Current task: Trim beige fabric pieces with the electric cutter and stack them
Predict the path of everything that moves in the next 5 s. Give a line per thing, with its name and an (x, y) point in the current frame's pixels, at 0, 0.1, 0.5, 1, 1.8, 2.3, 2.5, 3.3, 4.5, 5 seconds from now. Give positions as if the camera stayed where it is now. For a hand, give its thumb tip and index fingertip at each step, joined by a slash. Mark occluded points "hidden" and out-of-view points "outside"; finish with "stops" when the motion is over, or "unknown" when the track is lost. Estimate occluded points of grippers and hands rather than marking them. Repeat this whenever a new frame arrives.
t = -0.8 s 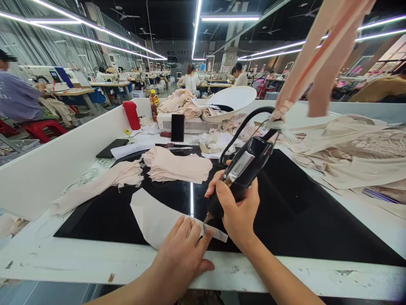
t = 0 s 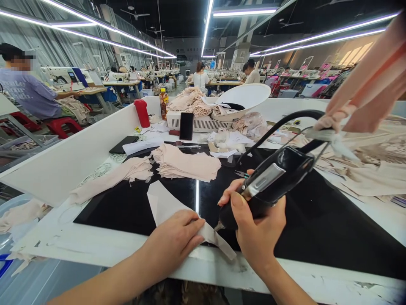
black electric cutter: (266, 185) (265, 185) (266, 184) (254, 177) (243, 169) (238, 169) (238, 169) (238, 167) (274, 183) (267, 184)
left hand: (200, 237)/(206, 229) (201, 241)/(205, 232) (207, 260)/(210, 232) (209, 264)/(211, 230) (203, 262)/(209, 232) (202, 261)/(209, 230) (202, 262)/(209, 231) (201, 264)/(209, 233) (186, 214)/(190, 208) (186, 215)/(188, 211)
right hand: (226, 191)/(246, 181) (227, 192)/(247, 181) (227, 192)/(246, 182) (222, 184)/(238, 178) (215, 174)/(228, 171) (210, 174)/(225, 172) (210, 174)/(224, 173) (210, 174)/(223, 172) (239, 192)/(249, 177) (230, 194)/(245, 179)

